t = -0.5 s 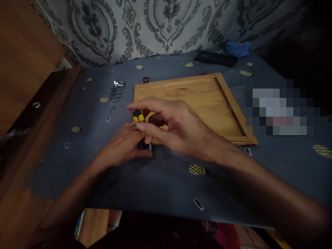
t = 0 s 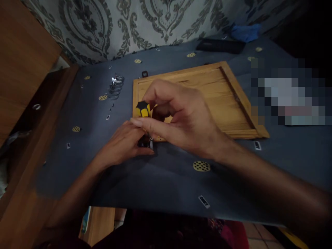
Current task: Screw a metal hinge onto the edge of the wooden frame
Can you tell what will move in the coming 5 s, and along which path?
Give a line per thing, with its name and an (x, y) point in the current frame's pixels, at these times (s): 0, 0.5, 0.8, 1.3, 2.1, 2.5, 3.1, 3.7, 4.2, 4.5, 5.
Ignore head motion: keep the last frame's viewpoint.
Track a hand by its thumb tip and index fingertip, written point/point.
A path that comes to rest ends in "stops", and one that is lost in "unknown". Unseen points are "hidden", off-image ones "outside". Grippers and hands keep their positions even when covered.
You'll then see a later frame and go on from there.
yellow and black screwdriver: (145, 115) (152, 114) (152, 115) (148, 119) (144, 121) (157, 107) (152, 113) (152, 112) (153, 111) (152, 112) (150, 117)
right hand: (129, 119)/(155, 115) (133, 110)/(158, 109) (135, 110)/(158, 108) (131, 120)/(140, 108) (134, 126)/(139, 123) (137, 108)/(164, 104) (134, 115)/(160, 109) (133, 115)/(155, 116) (131, 116)/(163, 116) (133, 115)/(159, 117) (135, 125)/(152, 119)

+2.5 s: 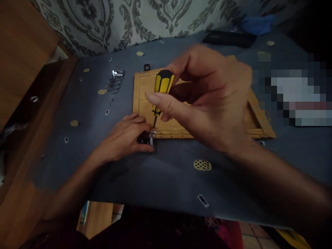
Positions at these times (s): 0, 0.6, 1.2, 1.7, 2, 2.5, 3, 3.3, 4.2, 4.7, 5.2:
yellow and black screwdriver: (160, 98) (154, 106) (153, 104) (154, 103) (154, 105) (151, 110) (155, 103) (152, 109) (152, 109) (152, 111) (153, 114)
right hand: (137, 97)/(167, 96) (133, 107)/(162, 102) (132, 107)/(156, 110) (130, 107)/(165, 110) (132, 107)/(161, 111) (134, 118)/(153, 112) (130, 112)/(175, 109) (130, 117)/(166, 111) (132, 109)/(163, 110) (136, 113)/(162, 113) (142, 119)/(156, 123)

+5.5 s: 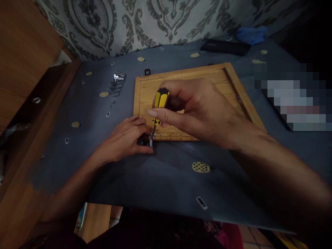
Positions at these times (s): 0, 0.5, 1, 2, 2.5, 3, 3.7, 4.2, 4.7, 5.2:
yellow and black screwdriver: (159, 109) (156, 111) (155, 115) (156, 107) (158, 107) (156, 109) (155, 109) (153, 111) (152, 113) (157, 106)
right hand: (140, 114)/(165, 115) (140, 114)/(163, 115) (147, 122)/(154, 121) (138, 113)/(163, 113) (144, 107)/(164, 111) (142, 111)/(160, 113) (142, 111)/(158, 114) (146, 114)/(164, 117) (142, 117)/(155, 118) (139, 106)/(167, 108)

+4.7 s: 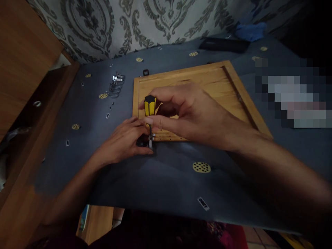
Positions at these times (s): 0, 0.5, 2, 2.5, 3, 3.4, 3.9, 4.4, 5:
yellow and black screwdriver: (150, 114) (154, 107) (149, 111) (147, 113) (152, 108) (150, 111) (149, 109) (151, 110) (146, 108)
right hand: (140, 119)/(153, 119) (137, 108)/(164, 109) (139, 118)/(156, 117) (136, 121)/(154, 117) (135, 113)/(161, 111) (135, 114)/(154, 114) (134, 116)/(148, 108) (136, 119)/(157, 107) (131, 119)/(149, 107)

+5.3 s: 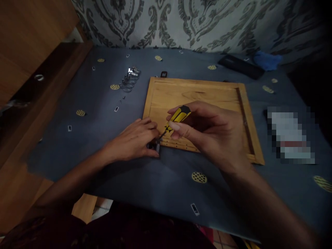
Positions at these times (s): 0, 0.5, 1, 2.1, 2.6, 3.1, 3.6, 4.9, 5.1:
yellow and black screwdriver: (174, 121) (189, 127) (187, 129) (188, 130) (183, 129) (181, 132) (176, 127) (219, 200) (219, 201)
left hand: (158, 155)/(156, 142) (158, 155)/(154, 142) (158, 155)/(154, 142) (159, 154)/(154, 142) (158, 155)/(156, 141) (159, 155)/(155, 141) (159, 155)/(155, 142) (155, 150)/(150, 138) (156, 150)/(152, 138)
right hand: (163, 127)/(171, 120) (173, 128)/(193, 126) (173, 130)/(193, 128) (172, 133)/(191, 132) (169, 132)/(187, 131) (167, 135)/(180, 132) (164, 132)/(170, 126) (235, 184)/(219, 187) (233, 186)/(220, 188)

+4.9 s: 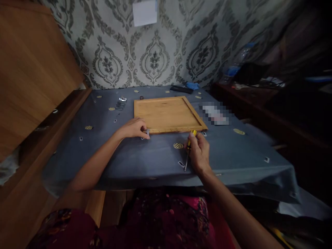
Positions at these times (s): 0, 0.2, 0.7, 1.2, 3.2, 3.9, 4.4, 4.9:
yellow and black screwdriver: (190, 147) (189, 147) (162, 109) (160, 109) (153, 108) (159, 110) (158, 111) (156, 112)
right hand: (189, 131)/(188, 142) (189, 132)/(189, 141) (164, 102)/(166, 107) (160, 106)/(161, 109) (147, 109)/(149, 108) (153, 112)/(156, 111) (152, 114)/(156, 113) (151, 113)/(153, 114)

